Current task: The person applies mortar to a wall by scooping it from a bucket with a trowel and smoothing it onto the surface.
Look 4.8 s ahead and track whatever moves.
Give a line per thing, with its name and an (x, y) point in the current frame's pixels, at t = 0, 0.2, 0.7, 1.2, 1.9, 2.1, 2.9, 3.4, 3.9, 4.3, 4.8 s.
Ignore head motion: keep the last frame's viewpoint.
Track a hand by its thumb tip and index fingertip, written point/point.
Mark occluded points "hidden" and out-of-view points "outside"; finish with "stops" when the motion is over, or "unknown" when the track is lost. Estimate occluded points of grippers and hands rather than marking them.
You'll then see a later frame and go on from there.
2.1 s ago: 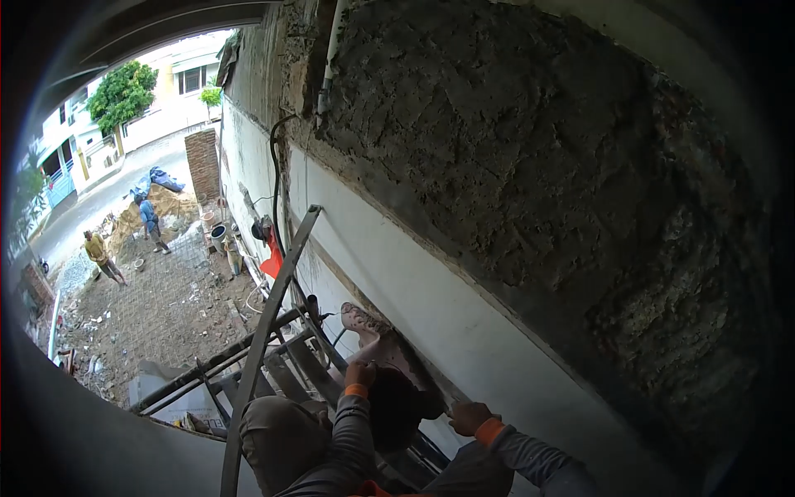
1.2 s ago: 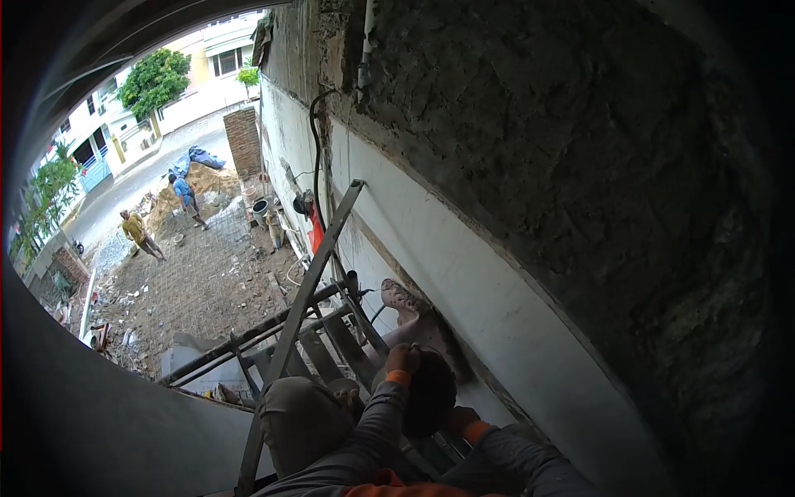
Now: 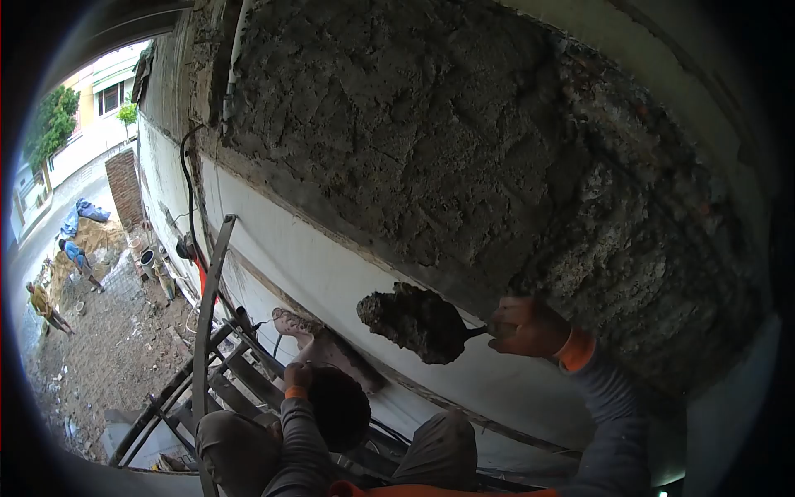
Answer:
pointed steel trowel: (429, 326) (553, 208) (646, 112) (621, 145) (640, 125) (658, 96) (572, 145) (630, 136) (626, 113) (597, 205) (378, 421)
right hand: (498, 343)/(496, 331) (599, 256)/(601, 239) (663, 144)/(663, 149) (650, 172)/(653, 154) (678, 157)/(683, 148) (667, 143)/(664, 136) (613, 160)/(620, 138) (665, 132)/(677, 124) (646, 143)/(651, 148) (606, 249)/(611, 252) (398, 439)/(399, 428)

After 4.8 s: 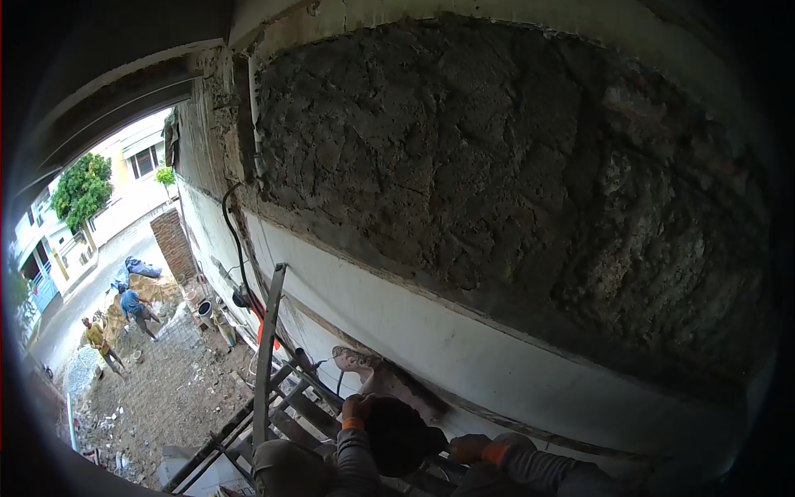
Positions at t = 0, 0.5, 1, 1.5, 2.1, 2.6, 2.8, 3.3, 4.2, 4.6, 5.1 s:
black mortar bucket: (396, 436) (396, 434) (399, 433) (397, 431) (395, 429) (390, 425) (388, 423) (387, 421) (392, 421) (395, 422) (397, 424)
pointed steel trowel: (434, 445) (396, 441) hidden hidden hidden (407, 458) (412, 455) (410, 435) (476, 397) (606, 270) (610, 314)
left hand: (372, 395)/(365, 402) (376, 394)/(370, 400) (383, 396)/(376, 401) (379, 393)/(375, 401) (377, 392)/(371, 402) (362, 391)/(356, 401) (359, 389)/(357, 400) (358, 388)/(357, 396) (363, 383)/(360, 392) stops
right hand: (452, 460)/(455, 450) (409, 452)/(409, 448) (414, 445)/(415, 440) (417, 448)/(420, 448) (422, 446)/(423, 445) (411, 463)/(408, 451) (424, 461)/(422, 454) (439, 444)/(440, 442) (534, 402)/(535, 397) (648, 286)/(647, 275) (642, 319)/(642, 305)

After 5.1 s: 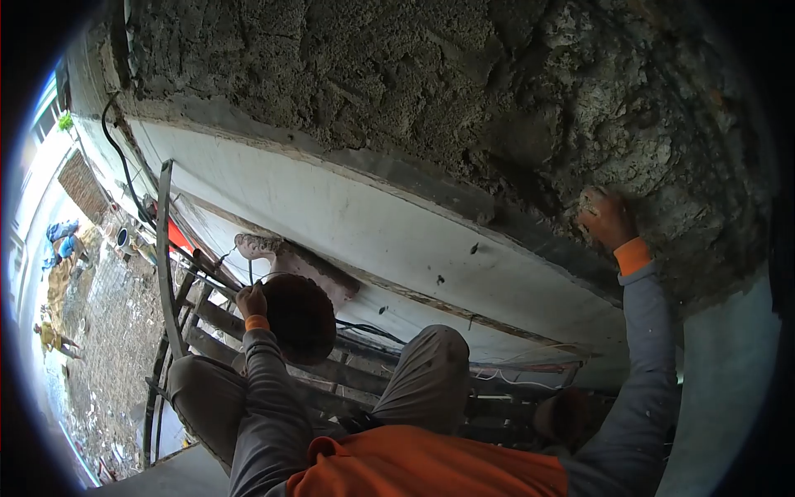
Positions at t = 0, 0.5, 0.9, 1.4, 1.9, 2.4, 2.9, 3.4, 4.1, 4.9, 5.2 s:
black mortar bucket: (299, 319) (301, 318) (303, 317) (304, 317) (302, 318) (302, 317) (303, 318) (303, 319) (306, 323) (335, 345) (337, 350)
pointed steel trowel: (544, 194) (599, 159) (554, 233) (490, 212) (550, 132) (507, 233) (501, 213) (586, 135) (624, 150) (603, 173) hidden
left hand: (258, 282)/(257, 294) (261, 279)/(261, 291) (264, 277)/(263, 288) (266, 278)/(264, 287) (263, 279)/(263, 288) (264, 279)/(263, 289) (266, 280)/(265, 289) (263, 282)/(262, 292) (270, 282)/(267, 292) (311, 301)/(304, 310) (306, 303)/(301, 315)
right hand: (586, 211)/(587, 193) (643, 206)/(652, 187) (591, 257)/(592, 248) (539, 229)/(543, 214) (603, 169)/(615, 152) (556, 254)/(556, 242) (551, 229)/(555, 214) (633, 182)/(641, 173) (621, 192)/(623, 193) (609, 196)/(618, 186) (594, 193)/(598, 183)

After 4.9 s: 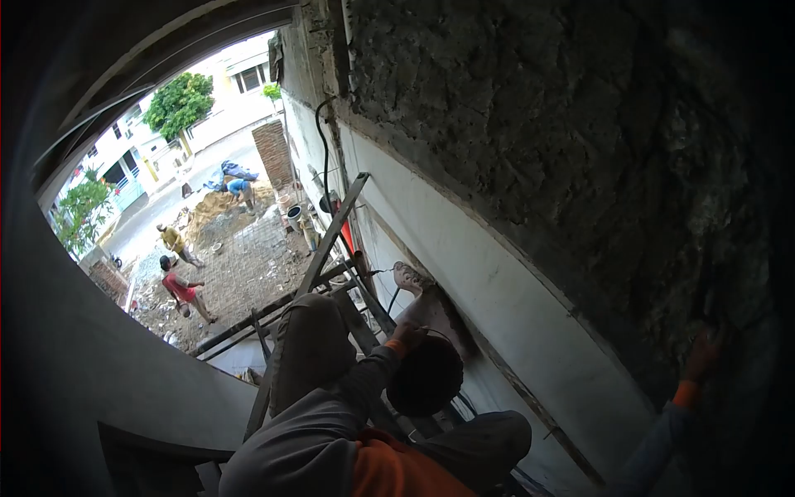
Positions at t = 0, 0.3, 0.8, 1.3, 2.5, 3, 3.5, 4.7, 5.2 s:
pointed steel trowel: (713, 298) hidden hidden hidden (465, 382) hidden hidden hidden (446, 379)
left hand: (428, 330)/(419, 335) (424, 328)/(415, 335) (426, 327)/(420, 335) (430, 328)/(427, 334) (435, 329)/(432, 337) (442, 330)/(440, 335) (437, 332)/(438, 337) (446, 335)/(444, 339) (449, 336)/(440, 342)
right hand: (712, 324)/(723, 314) (708, 329)/(714, 318) (708, 327)/(716, 317) (709, 326)/(721, 317) (461, 409)/(465, 402) (424, 411)/(425, 401) (427, 406)/(429, 393) (437, 412)/(436, 397) (449, 396)/(449, 393)

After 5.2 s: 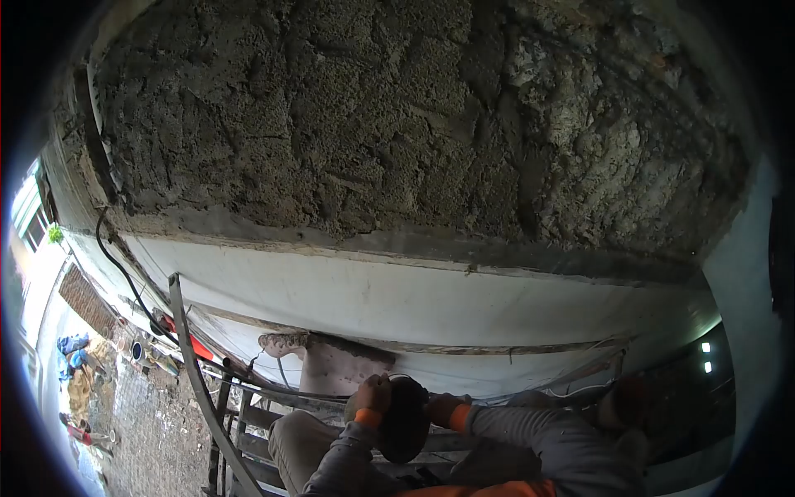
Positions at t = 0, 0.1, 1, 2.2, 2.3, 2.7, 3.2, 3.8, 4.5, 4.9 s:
pointed steel trowel: (416, 405) (418, 407) (416, 419) (602, 208) (581, 147) (563, 184) (595, 141) (640, 124) (588, 111) (549, 158)
left hand: (384, 374)/(381, 385) (383, 375)/(379, 385) (360, 373)/(359, 380) (360, 365)/(360, 373) stops
right hand: (434, 414)/(430, 412) (433, 417)/(431, 416) (437, 427)/(428, 417) (644, 233)/(637, 214) (641, 167)/(631, 157) (617, 188)/(611, 163) (640, 157)/(638, 136) (679, 144)/(686, 130) (604, 168)/(611, 180) (602, 168)/(603, 144)

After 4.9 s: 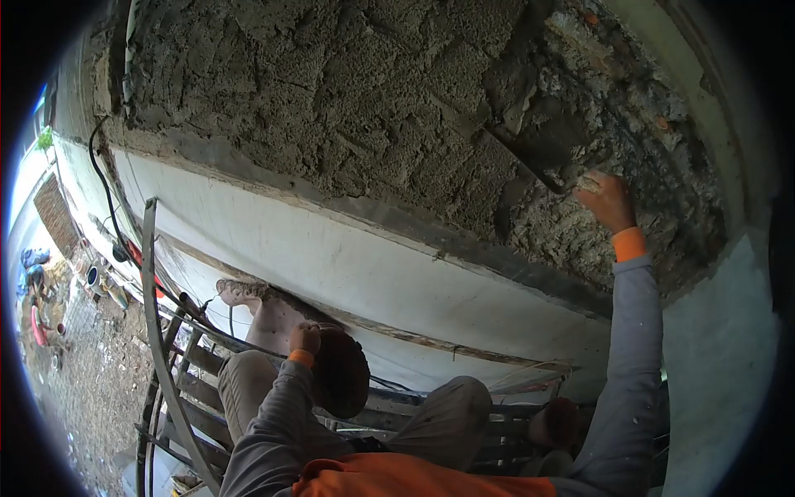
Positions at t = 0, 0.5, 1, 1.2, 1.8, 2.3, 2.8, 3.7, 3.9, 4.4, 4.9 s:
pointed steel trowel: (537, 173) (601, 142) (584, 127) (606, 167) (358, 377) (365, 363) (352, 376) (339, 375) (345, 372) (361, 362) (344, 374)
right hand: (580, 192)/(587, 174) (636, 173)/(651, 163) (593, 184)/(590, 189) (595, 215)/(594, 229) (386, 405)/(389, 398) (381, 387)/(380, 380) (367, 391)/(362, 383) (356, 387)/(354, 380) (358, 400)/(357, 392) (380, 388)/(382, 380) (358, 387)/(359, 381)

